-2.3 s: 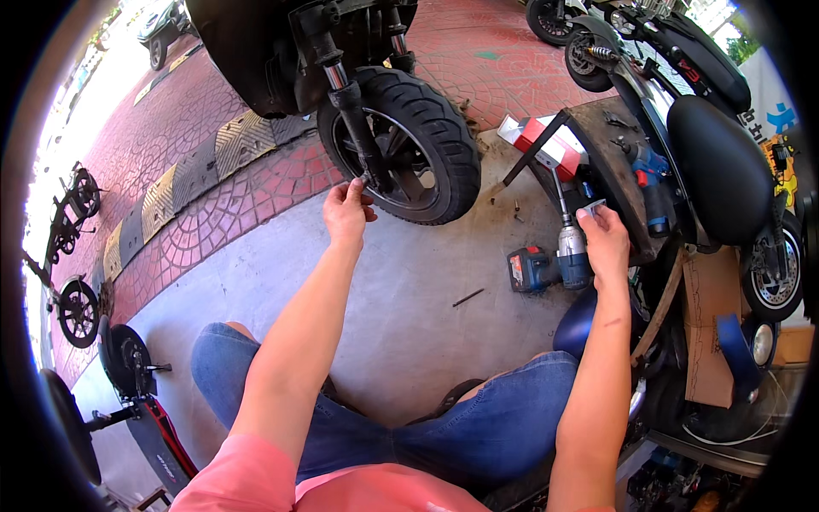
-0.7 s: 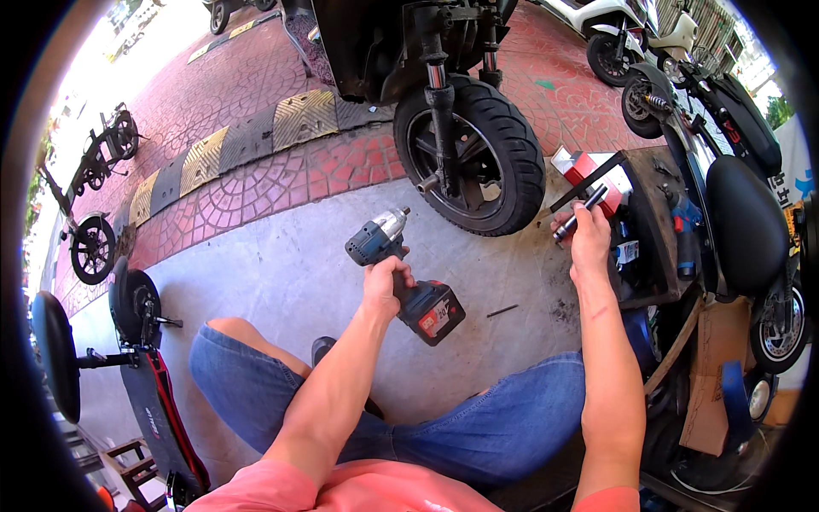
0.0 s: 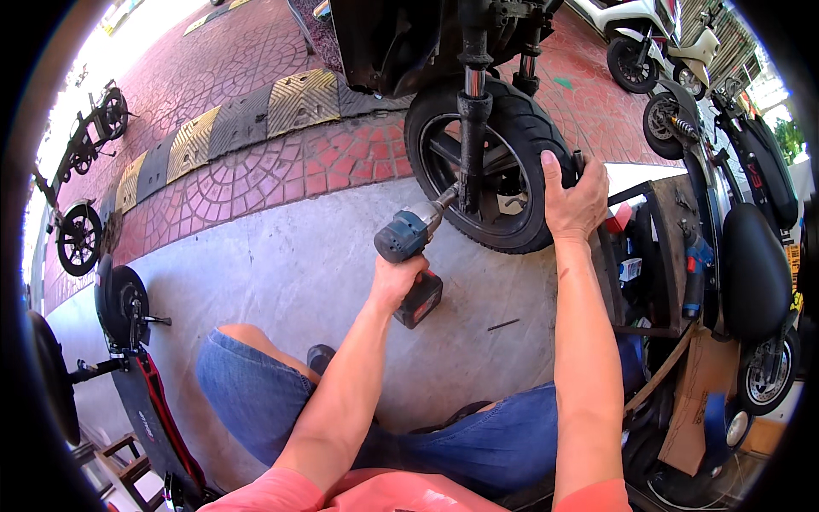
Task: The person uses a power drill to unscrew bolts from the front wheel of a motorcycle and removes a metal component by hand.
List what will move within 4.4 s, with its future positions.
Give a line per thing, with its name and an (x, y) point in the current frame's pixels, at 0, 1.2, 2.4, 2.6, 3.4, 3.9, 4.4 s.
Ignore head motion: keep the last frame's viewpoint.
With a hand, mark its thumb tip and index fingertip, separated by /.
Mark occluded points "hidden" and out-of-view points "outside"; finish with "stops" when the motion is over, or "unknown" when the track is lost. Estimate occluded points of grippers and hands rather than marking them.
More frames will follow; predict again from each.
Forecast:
blue cordless impact wrench: (408, 256) (415, 259) (414, 256) (414, 256) (415, 256) (407, 253) (378, 237)
long metal socket: (578, 163) (580, 161) (580, 162) (580, 162) (582, 164) (584, 166) (540, 170)
short metal socket: (448, 197) (447, 197) (446, 196) (445, 196) (445, 195) (441, 197) (405, 188)
left hand: (425, 264)/(427, 246) (438, 258)/(435, 252) (433, 257)/(433, 247) (434, 258)/(433, 250) (434, 259)/(432, 254) (425, 255)/(426, 242) (394, 235)/(377, 229)
right hand: (544, 155)/(581, 159) (543, 154)/(581, 161) (540, 154)/(581, 162) (540, 155)/(580, 163) (538, 159)/(580, 167) (536, 159)/(578, 168) (504, 169)/(552, 176)

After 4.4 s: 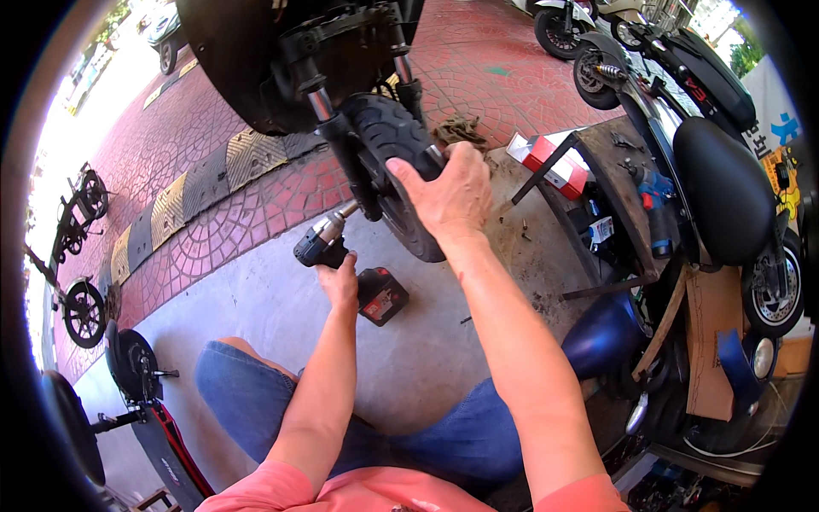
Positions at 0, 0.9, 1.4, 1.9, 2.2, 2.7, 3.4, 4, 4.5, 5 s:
blue cordless impact wrench: (338, 259) (320, 257) (361, 266) stops
long metal socket: (436, 156) (425, 175) (495, 152) (491, 151) (489, 151) (488, 153) (502, 150) hidden hidden hidden
short metal socket: (348, 209) (331, 210) (378, 206) (377, 208) (379, 205) (380, 205) (386, 208) stops
motorcycle front wheel: (397, 177) (395, 181) (405, 167) (403, 170) (404, 169) (403, 171) (412, 169) stops
left hand: (351, 254)/(336, 252) (332, 256)/(323, 256) (380, 258)/(372, 261) (378, 261)/(370, 254) (375, 262)/(371, 257) (379, 261)/(375, 252) (380, 264)/(378, 249) stops
right hand: (401, 166)/(453, 158) (411, 176)/(430, 172) (469, 143)/(495, 151) (456, 144)/(492, 149) (456, 143)/(493, 149) (457, 144)/(495, 149) (477, 138)/(504, 144) (484, 140)/(506, 146) stops

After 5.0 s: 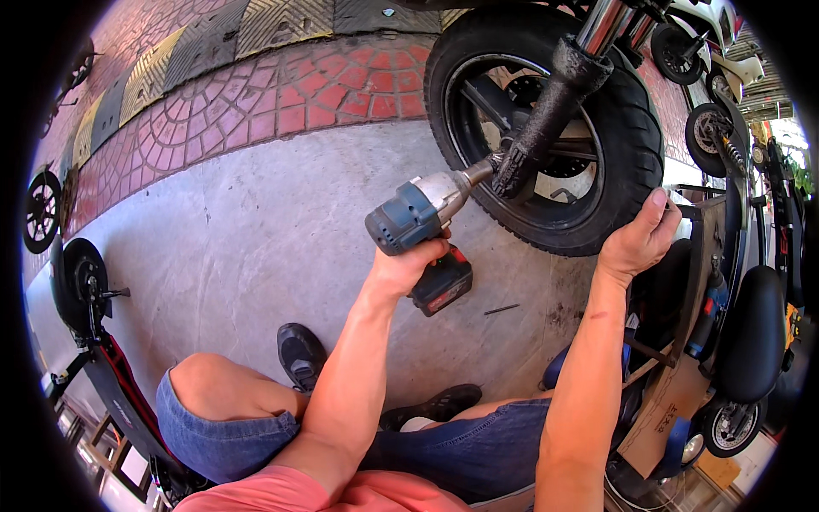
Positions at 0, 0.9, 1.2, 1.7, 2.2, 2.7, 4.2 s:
long metal socket: hidden hidden hidden hidden (661, 207) (656, 209) (651, 189)
motorcycle front wheel: (543, 132) (545, 135) (545, 135) (547, 134) (548, 136) (552, 145) (555, 149)
right hand: (661, 189)/(656, 193) (660, 188)/(653, 193) (662, 189)/(654, 192) (662, 187)/(653, 191) (659, 186)/(652, 193) (652, 184)/(650, 196) (632, 168)/(645, 174)

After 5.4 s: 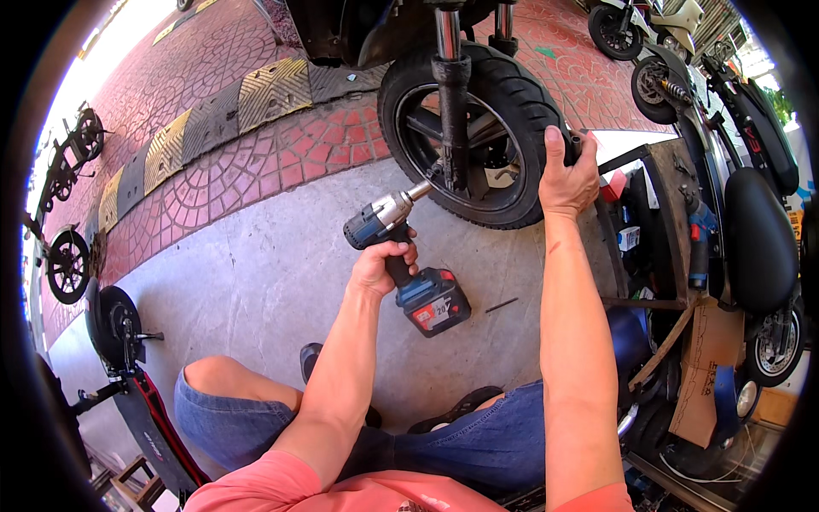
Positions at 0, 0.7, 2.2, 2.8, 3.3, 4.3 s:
blue cordless impact wrench: (394, 248) (434, 254) (563, 339) stops
long metal socket: (575, 142) (567, 138) (668, 312) (676, 320) (693, 324) (716, 372)
short metal socket: (420, 191) (509, 249) (616, 362) stops
small axle nut: (434, 173) (434, 173) (434, 173) (417, 173) (426, 175) (502, 271)
left hand: (403, 247)/(411, 235) (448, 275)/(450, 249) (543, 340)/(553, 321) (410, 155)/(417, 173) (421, 163)/(423, 177) (495, 282)/(490, 263)
right hand: (546, 128)/(573, 135) (534, 124)/(565, 130) (653, 326)/(665, 305) (646, 322)/(655, 304) (661, 320)/(668, 307) (705, 365)/(704, 352)

